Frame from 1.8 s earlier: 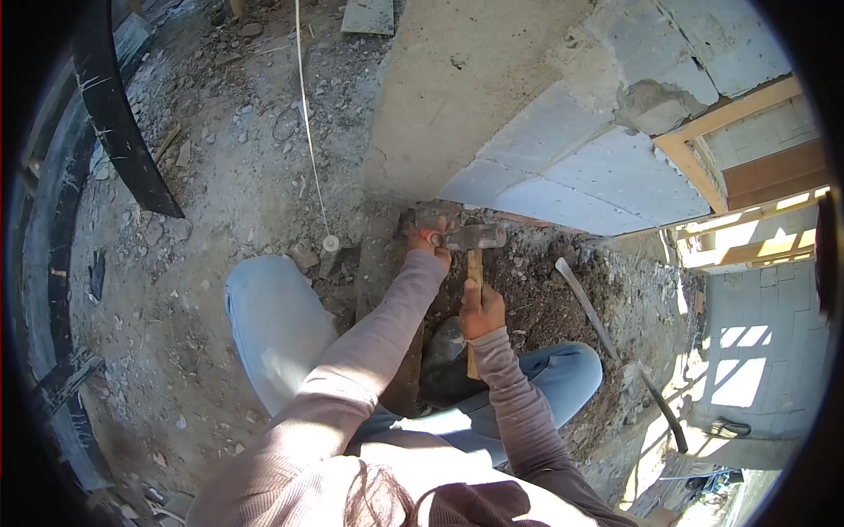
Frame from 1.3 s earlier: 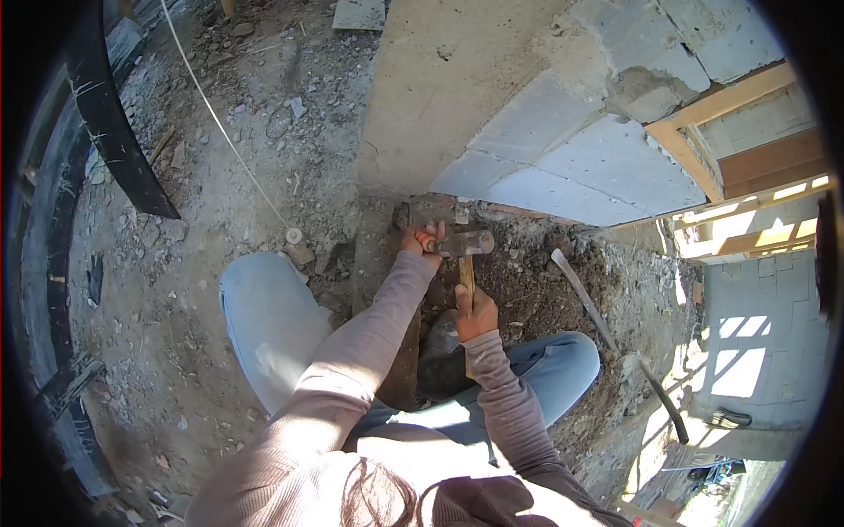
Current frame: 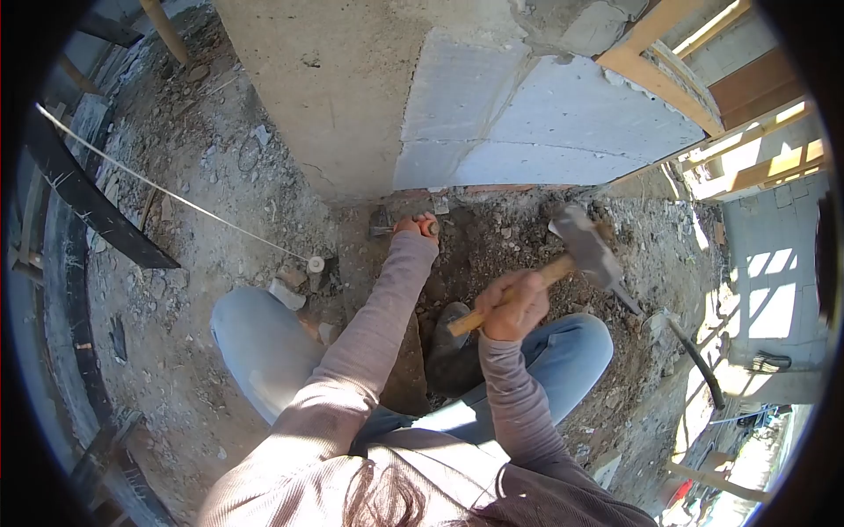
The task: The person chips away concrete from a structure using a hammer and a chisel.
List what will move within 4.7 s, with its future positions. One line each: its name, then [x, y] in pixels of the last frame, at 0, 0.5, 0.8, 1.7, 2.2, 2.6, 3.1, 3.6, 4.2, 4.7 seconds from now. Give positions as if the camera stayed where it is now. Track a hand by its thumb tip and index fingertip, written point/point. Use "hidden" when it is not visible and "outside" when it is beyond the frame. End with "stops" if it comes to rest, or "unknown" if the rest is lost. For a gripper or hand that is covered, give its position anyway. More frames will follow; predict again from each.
wooden-handled sledge hammer: [554, 271] [537, 262] [489, 233] [499, 239] [497, 235] hidden hidden hidden hidden [573, 326]
right hand: [525, 277]/[501, 287] [495, 266]/[477, 276] [476, 259]/[466, 278] [496, 254]/[483, 274] [485, 259]/[474, 279] unknown

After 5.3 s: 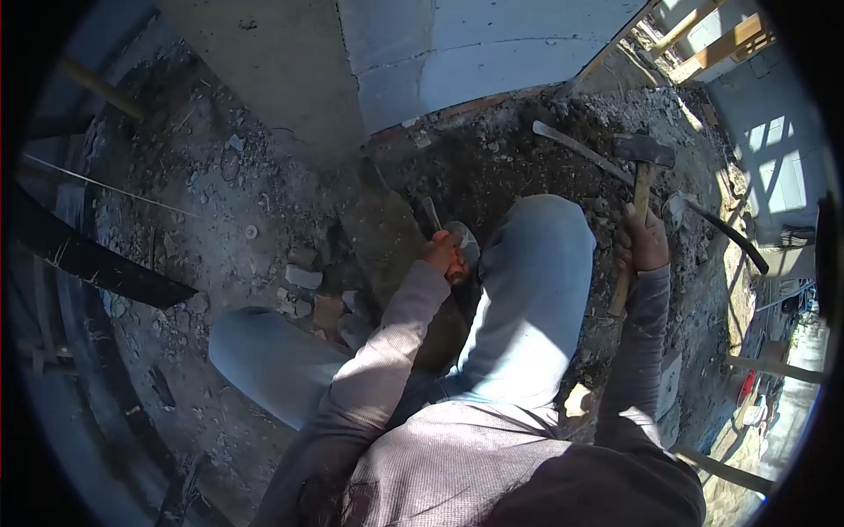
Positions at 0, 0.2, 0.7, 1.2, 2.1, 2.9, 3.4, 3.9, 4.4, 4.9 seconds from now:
wooden-handled sledge hammer: [642, 188] [560, 205] [494, 231] [494, 232] [493, 232] [539, 160] [509, 152] [507, 165] [492, 163] [483, 167]
chisel with orange grip: [440, 238] [425, 239] [409, 186] [423, 181] [441, 192] [429, 165] [426, 163] [424, 163] [420, 162] [417, 163]
left hand: [459, 234]/[459, 244] [425, 264]/[430, 273] [405, 180]/[413, 179] [425, 173]/[430, 175] [442, 183]/[444, 185] [420, 158]/[422, 158] [419, 157]/[420, 158] [418, 157]/[420, 157] [411, 151]/[415, 151] [406, 152]/[411, 151]
right hand: [632, 203]/[630, 219] [555, 222]/[558, 236] [498, 249]/[501, 254] [497, 250]/[501, 258] [496, 248]/[501, 260] [542, 171]/[531, 188] [515, 163]/[511, 182] [511, 176]/[508, 192] [492, 171]/[493, 188] [487, 178]/[488, 196]

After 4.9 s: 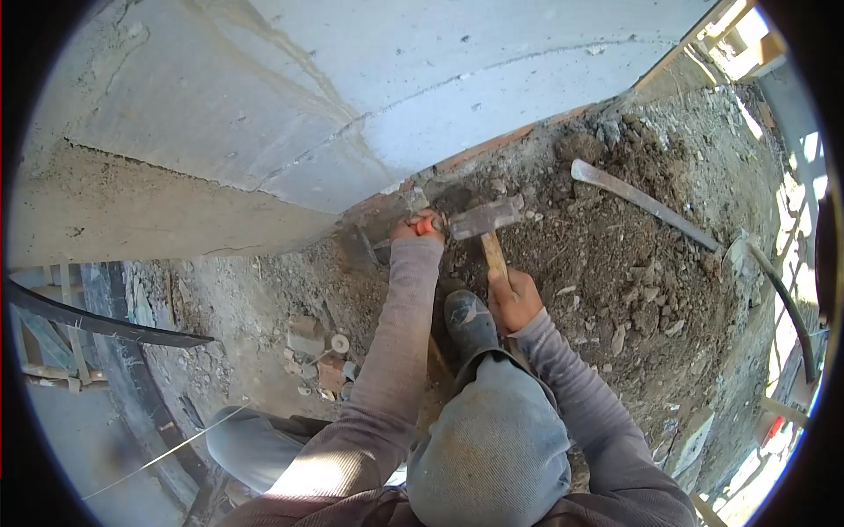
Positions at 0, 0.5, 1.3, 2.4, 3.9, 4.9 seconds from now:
wooden-handled sledge hammer: [493, 250] [489, 264] [535, 330] [598, 317] [416, 304] [239, 302]
chisel with orange grip: [415, 228] [410, 227] [416, 254] [384, 323] [323, 245] [328, 251]
left hand: [402, 211]/[405, 215] [394, 216]/[399, 216] [419, 242]/[426, 245] [378, 328]/[382, 300] [330, 254]/[321, 235] [334, 261]/[329, 247]
right hand: [495, 272]/[498, 291] [492, 286]/[496, 292] [567, 333]/[561, 337] [606, 350]/[587, 347] [470, 311]/[493, 333] [315, 301]/[336, 268]

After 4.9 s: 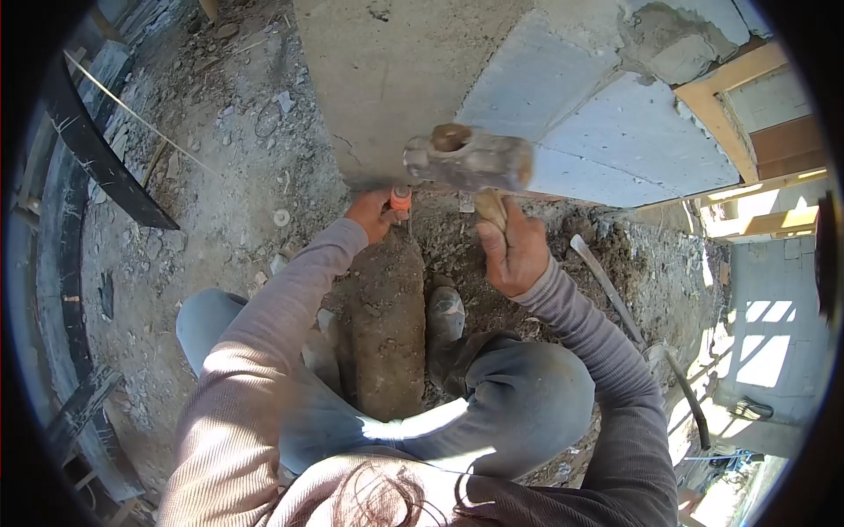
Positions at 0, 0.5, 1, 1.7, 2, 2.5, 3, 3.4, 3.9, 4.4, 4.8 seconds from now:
wooden-handled sledge hammer: [485, 195] [474, 201] [480, 212] [475, 204] [465, 202] [479, 231] [486, 322] [489, 321] [498, 335] stops
chisel with orange grip: [400, 203] [400, 203] [401, 189] [407, 203] [410, 209] [407, 216] [397, 206] [405, 206] [386, 279] [407, 317] [381, 323]
left hand: [401, 213]/[400, 200] [404, 212]/[400, 198] [402, 205]/[401, 193] [418, 212]/[411, 202] [425, 212]/[421, 202] [416, 228]/[414, 213] [414, 207]/[404, 202] [419, 206]/[412, 202] [395, 270]/[378, 264] [421, 322]/[419, 313] [399, 327]/[396, 322]
right hand: [480, 226]/[493, 215] [471, 233]/[487, 222] [497, 253]/[513, 247] [492, 246]/[507, 242] [478, 234]/[493, 225] [484, 259]/[493, 265] [481, 340]/[481, 348] [485, 338]/[484, 348] [517, 290]/[517, 277] [410, 230]/[401, 214] [417, 236]/[413, 224]

